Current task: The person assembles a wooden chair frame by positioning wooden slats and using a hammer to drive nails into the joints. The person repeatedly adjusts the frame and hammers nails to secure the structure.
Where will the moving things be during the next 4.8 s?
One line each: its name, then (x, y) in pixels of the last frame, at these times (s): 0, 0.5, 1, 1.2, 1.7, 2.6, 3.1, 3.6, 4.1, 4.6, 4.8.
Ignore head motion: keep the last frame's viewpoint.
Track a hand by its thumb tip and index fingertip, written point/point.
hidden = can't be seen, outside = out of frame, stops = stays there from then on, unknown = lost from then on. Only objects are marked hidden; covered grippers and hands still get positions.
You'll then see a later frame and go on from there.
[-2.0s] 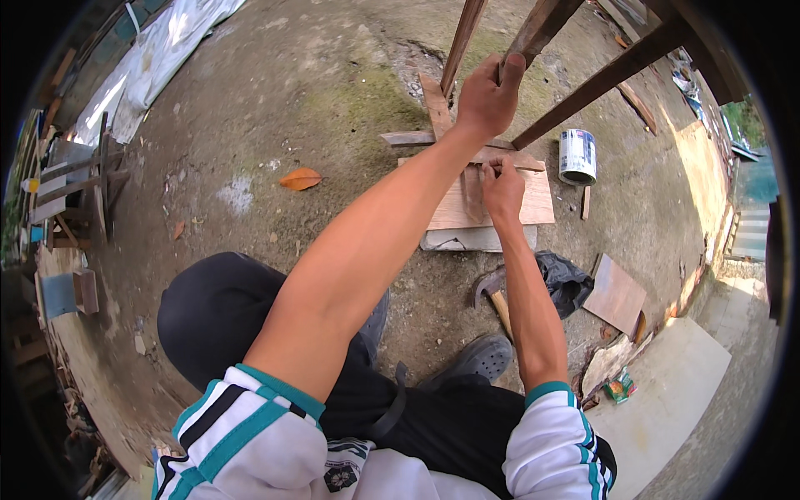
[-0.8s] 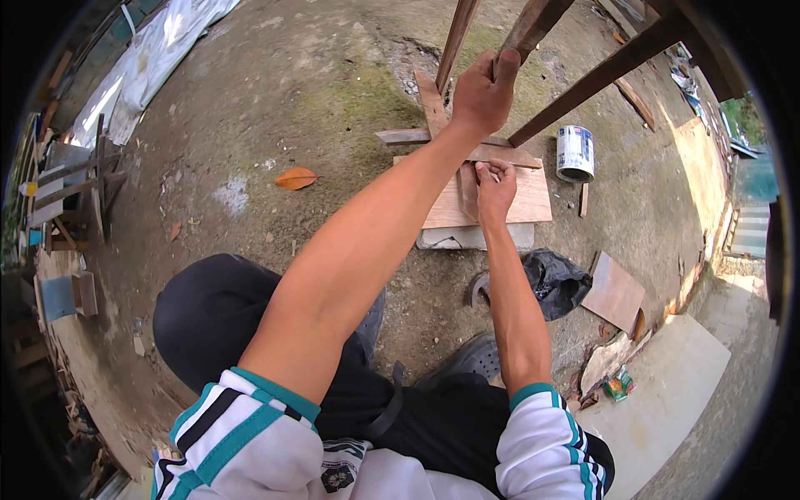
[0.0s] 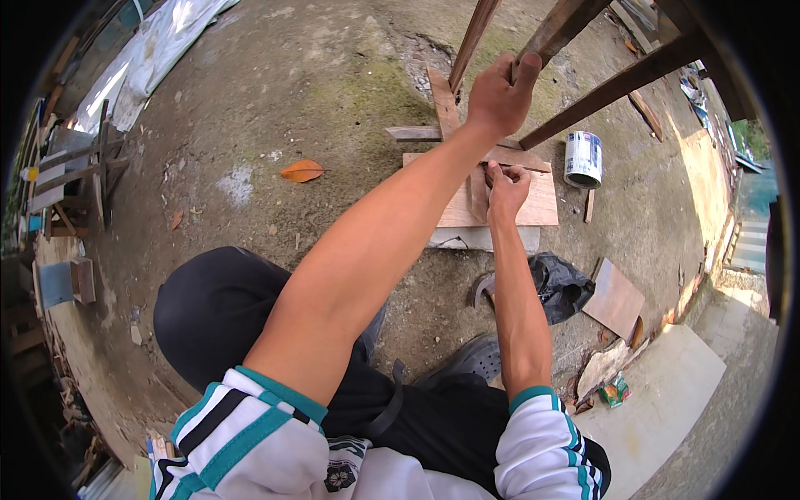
wooden chair frame: (545, 75) (544, 75) (544, 75) (542, 73) (542, 72) (543, 77) (541, 75) (539, 74) (528, 72) (521, 67) (522, 69)
left hand: (535, 59)/(520, 82) (535, 59)/(520, 83) (536, 58)/(520, 82) (537, 59)/(521, 83) (540, 59)/(520, 81) (531, 58)/(520, 81) (525, 55)/(521, 83) (514, 52)/(517, 81) (500, 40)/(505, 69) (484, 29)/(494, 59) (482, 28)/(496, 60)
right hand: (493, 161)/(508, 167) (492, 160)/(509, 167) (493, 158)/(510, 166) (492, 160)/(510, 166) (495, 160)/(509, 164) (489, 160)/(508, 163) (491, 165)/(494, 163) (486, 174)/(489, 167) (545, 300)/(540, 304) (562, 277)/(560, 259) (567, 277)/(569, 258)

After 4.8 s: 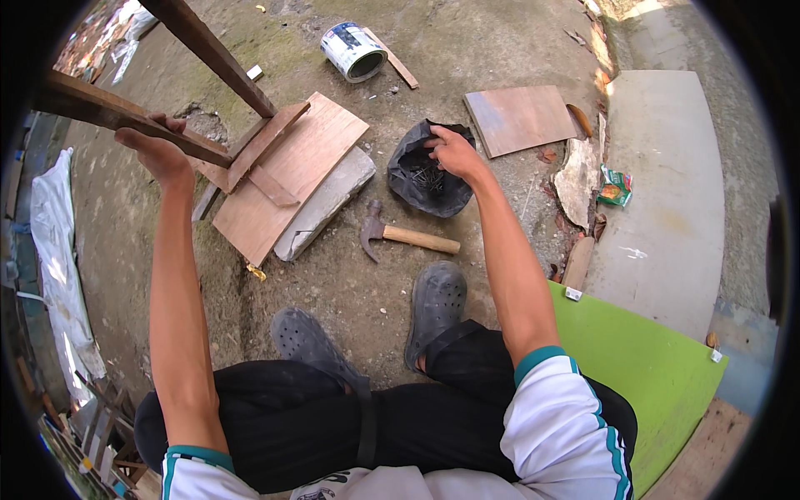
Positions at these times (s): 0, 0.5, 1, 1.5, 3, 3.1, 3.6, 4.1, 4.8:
black plastic bag of nails: (429, 171) (428, 172) (425, 176) (435, 167) (434, 174) (434, 174) (441, 171) (441, 173) (450, 177)
wooden chair frame: (176, 100) (172, 104) (168, 112) (178, 102) (170, 113) stops
left hand: (115, 140)/(164, 116) (113, 144)/(162, 119) (114, 142)/(163, 117) (113, 141)/(162, 115) (111, 149)/(158, 122) stops
right hand: (442, 149)/(430, 132) (444, 167)/(438, 154) (453, 161)/(448, 152) (433, 139)/(437, 135) (449, 164)/(451, 159) (451, 163)/(454, 159) (470, 189)/(470, 170) (458, 221)/(458, 212) (480, 164)/(476, 168)

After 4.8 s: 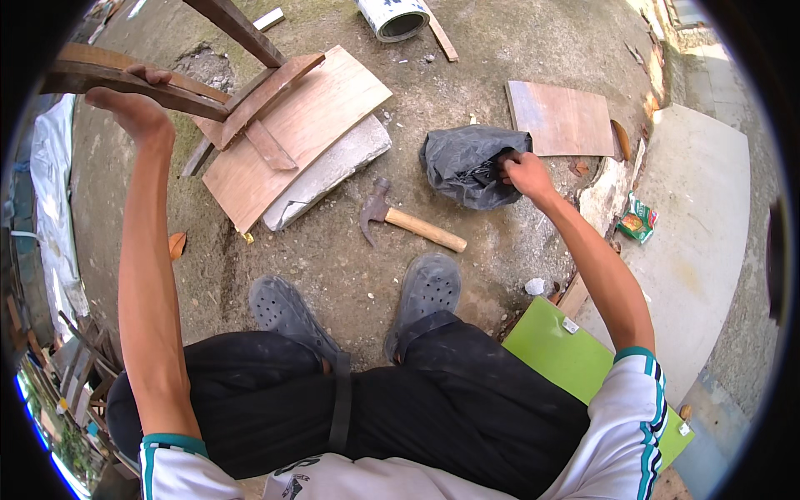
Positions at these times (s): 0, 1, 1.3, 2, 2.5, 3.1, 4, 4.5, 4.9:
black plastic bag of nails: (472, 166) (471, 165) (471, 165) (471, 161) (470, 159) (471, 161) (453, 161) stops
right hand: (508, 160)/(502, 163) (500, 164)/(490, 160) (499, 173)/(495, 175) (474, 177)/(477, 169) (467, 174)/(477, 170) (463, 172)/(468, 155) (444, 221)/(437, 199) (466, 196)/(459, 187) (450, 193)/(452, 184)

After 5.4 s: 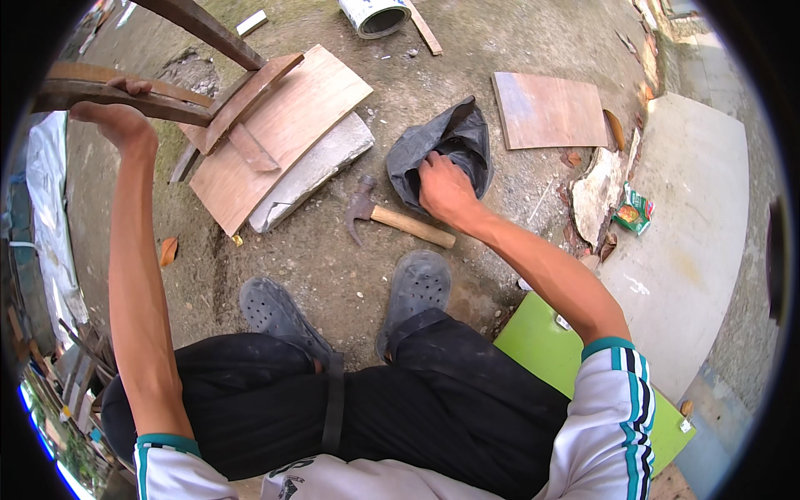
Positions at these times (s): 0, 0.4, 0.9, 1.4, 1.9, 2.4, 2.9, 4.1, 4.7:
black plastic bag of nails: (440, 152) (451, 156) (450, 154) (449, 157) (458, 160) (459, 164) (460, 165) (460, 158) (451, 167)
right hand: (428, 179)/(426, 169) (464, 163)/(458, 141) (460, 164)/(449, 151) (463, 164)/(452, 150) (477, 171)/(472, 158) (485, 173)/(477, 169) (494, 169)/(487, 167) (453, 189)/(464, 169) (438, 209)/(453, 176)

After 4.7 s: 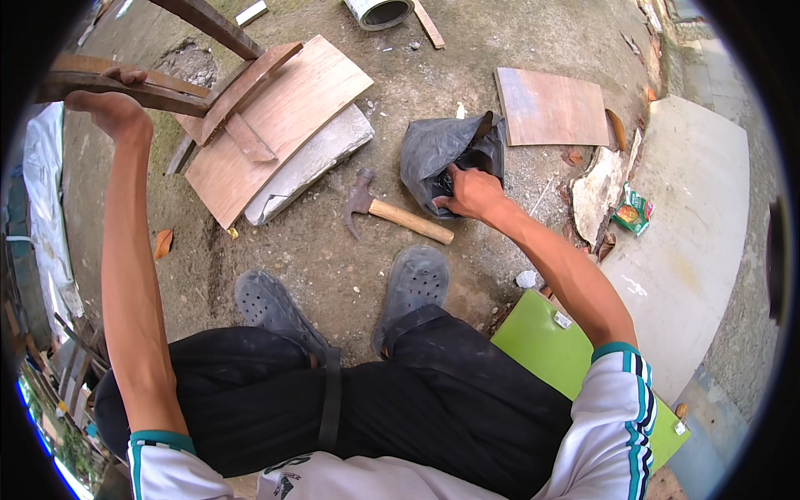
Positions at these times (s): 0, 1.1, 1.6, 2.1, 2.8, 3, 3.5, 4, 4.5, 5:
black plastic bag of nails: (451, 161) (449, 159) (453, 155) (452, 153) (457, 158) (454, 157) (452, 158) (458, 160) (457, 156) (409, 157)
wooden chair frame: (138, 60) (138, 58) (138, 59) (137, 58) (141, 56) (137, 59) (133, 64) (140, 60) (157, 67) (145, 59)
left hand: (63, 118)/(123, 70) (64, 113)/(122, 70) (63, 117)/(122, 71) (61, 118)/(121, 72) (66, 114)/(126, 66) (63, 118)/(123, 69) (62, 120)/(120, 75) (67, 109)/(126, 66) (73, 103)/(129, 66) (89, 84)/(146, 58)
right hand: (438, 203)/(453, 170) (450, 177)/(448, 162) (471, 107)/(469, 117) (465, 110)/(463, 131) (467, 140)/(464, 133) (465, 141)/(462, 138) (492, 157)/(496, 155) (473, 156)/(477, 160) (464, 156)/(469, 154) (356, 130)/(349, 118)

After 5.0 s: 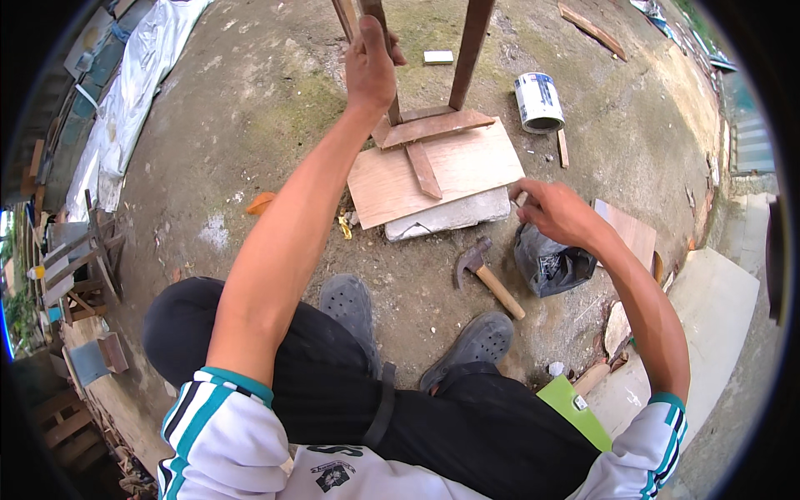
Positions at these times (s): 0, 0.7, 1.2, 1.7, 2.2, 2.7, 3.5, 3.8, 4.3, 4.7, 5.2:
claw hammer with wooden handle: (489, 278) (489, 278) (489, 278) (489, 278) (489, 278) (489, 278) (489, 278) (487, 280) (487, 278) (477, 200) (466, 199)
wooden chair frame: (412, 50) (402, 15) (406, 13) (406, 15) (405, 26) stops
small metal nail: (515, 203) (427, 130) (418, 126) (420, 125) (415, 125) stops
left hand: (365, 22)/(398, 45) (388, 28)/(408, 47) (377, 30)/(401, 41) (411, 69)/(397, 71) (408, 138)/(405, 125) (417, 129)/(415, 124) (408, 134)/(407, 129) stops
right hand: (524, 213)/(520, 202) (429, 126)/(434, 123) (421, 130)/(421, 119) (421, 129)/(423, 117) (424, 128)/(423, 117) (431, 134)/(413, 114) (468, 197)/(473, 195) (477, 279)/(491, 269) (481, 279)/(493, 276) (462, 186)/(469, 187) (452, 182)/(456, 199)

